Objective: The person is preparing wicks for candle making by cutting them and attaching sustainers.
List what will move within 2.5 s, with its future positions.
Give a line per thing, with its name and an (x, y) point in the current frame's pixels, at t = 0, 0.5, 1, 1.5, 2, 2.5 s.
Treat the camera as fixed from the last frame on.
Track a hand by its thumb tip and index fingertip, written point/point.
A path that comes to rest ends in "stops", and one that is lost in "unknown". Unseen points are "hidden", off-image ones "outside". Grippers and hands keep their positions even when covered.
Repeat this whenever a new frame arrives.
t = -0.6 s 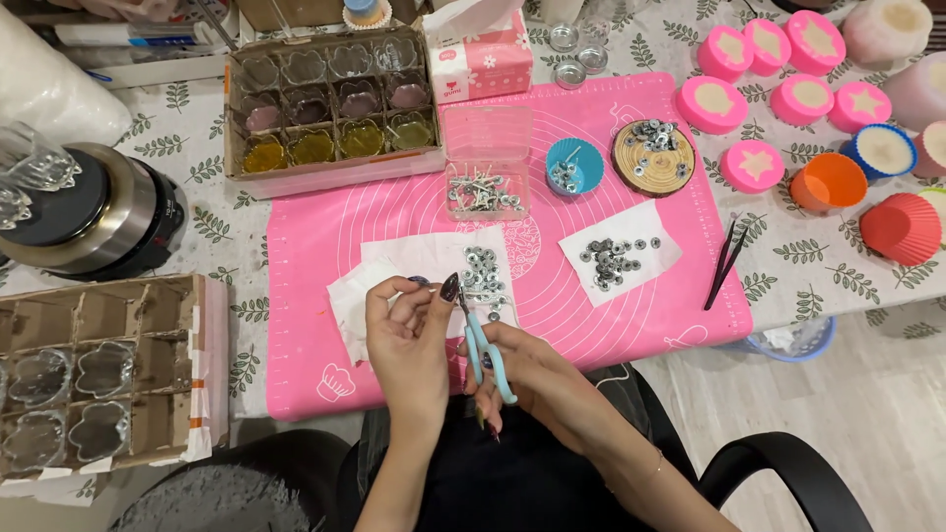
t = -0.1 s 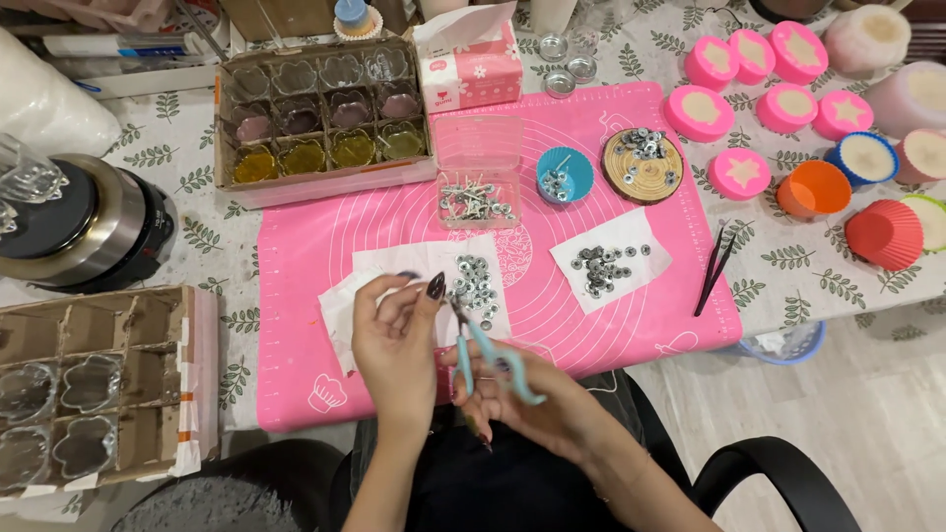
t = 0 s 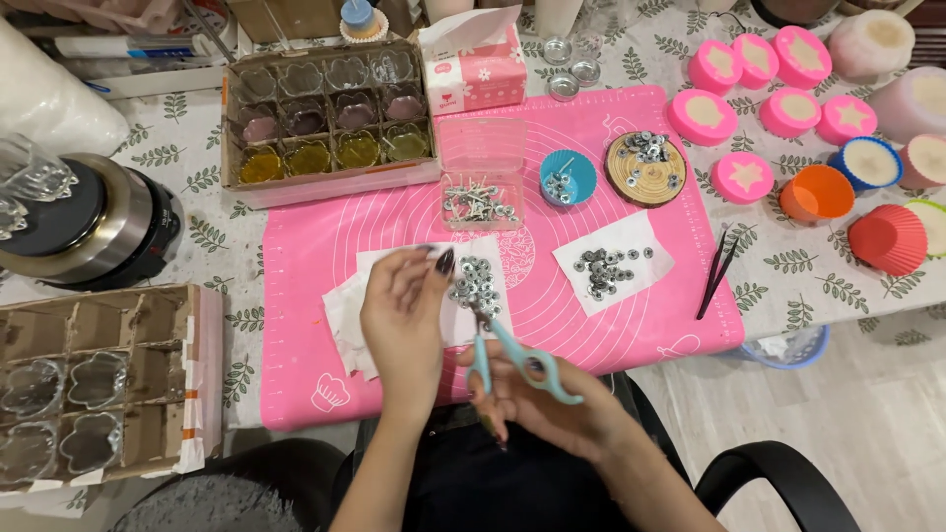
light blue handled cutters: (500, 346) (525, 321) (540, 320) (575, 301) (558, 299) (523, 300)
long white wick string: (595, 388) (551, 354) (514, 325) (512, 315) (540, 346) (500, 354)
short wick with metal sustainer: (430, 257) (453, 223) hidden hidden hidden hidden
left hand: (438, 274)/(419, 258) (442, 239)/(429, 200) (497, 330)/(516, 314) (475, 339)/(486, 295) (486, 339)/(491, 324) (459, 329)/(457, 297)
right hand: (533, 361)/(464, 361) (533, 344)/(493, 331) (581, 342)/(507, 330) (623, 310)/(558, 326) (573, 344)/(567, 291) (533, 328)/(536, 306)

